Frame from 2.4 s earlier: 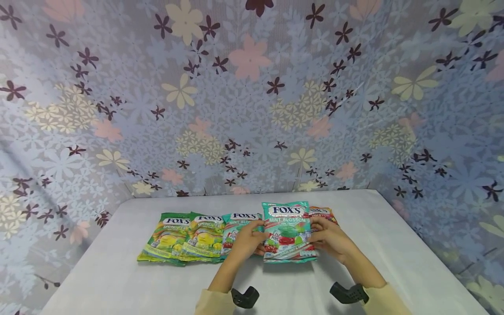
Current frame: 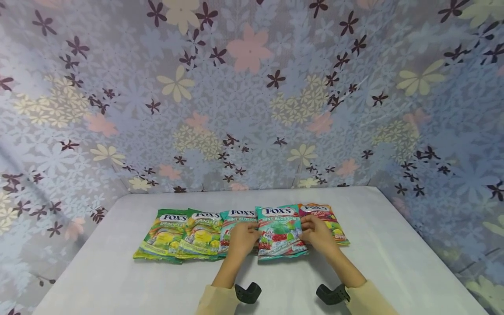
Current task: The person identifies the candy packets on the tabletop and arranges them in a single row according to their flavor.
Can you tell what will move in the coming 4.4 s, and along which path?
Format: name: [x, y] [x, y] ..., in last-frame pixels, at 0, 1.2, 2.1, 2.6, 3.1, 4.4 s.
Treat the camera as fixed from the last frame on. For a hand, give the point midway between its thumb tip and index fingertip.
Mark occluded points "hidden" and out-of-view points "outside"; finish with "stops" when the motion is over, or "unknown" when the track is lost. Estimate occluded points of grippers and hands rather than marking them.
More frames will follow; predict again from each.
orange Fox's Fruits candy packet: [323, 223] [323, 223] [323, 223] [324, 224] [324, 222] [337, 230]
left hand: [267, 226] [265, 226] [265, 226] [293, 221] [315, 231] [318, 228]
right hand: [305, 227] [304, 227] [307, 225] [339, 217] [346, 218] [354, 219]

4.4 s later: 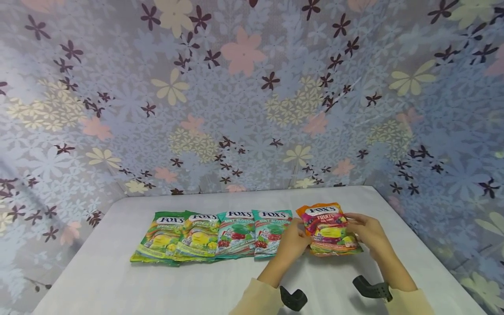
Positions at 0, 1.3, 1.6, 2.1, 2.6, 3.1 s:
orange Fox's Fruits candy packet: [328, 229] [293, 229] [289, 228] stops
left hand: [314, 228] [279, 224] [274, 222] stops
right hand: [350, 219] [319, 220] [315, 221] stops

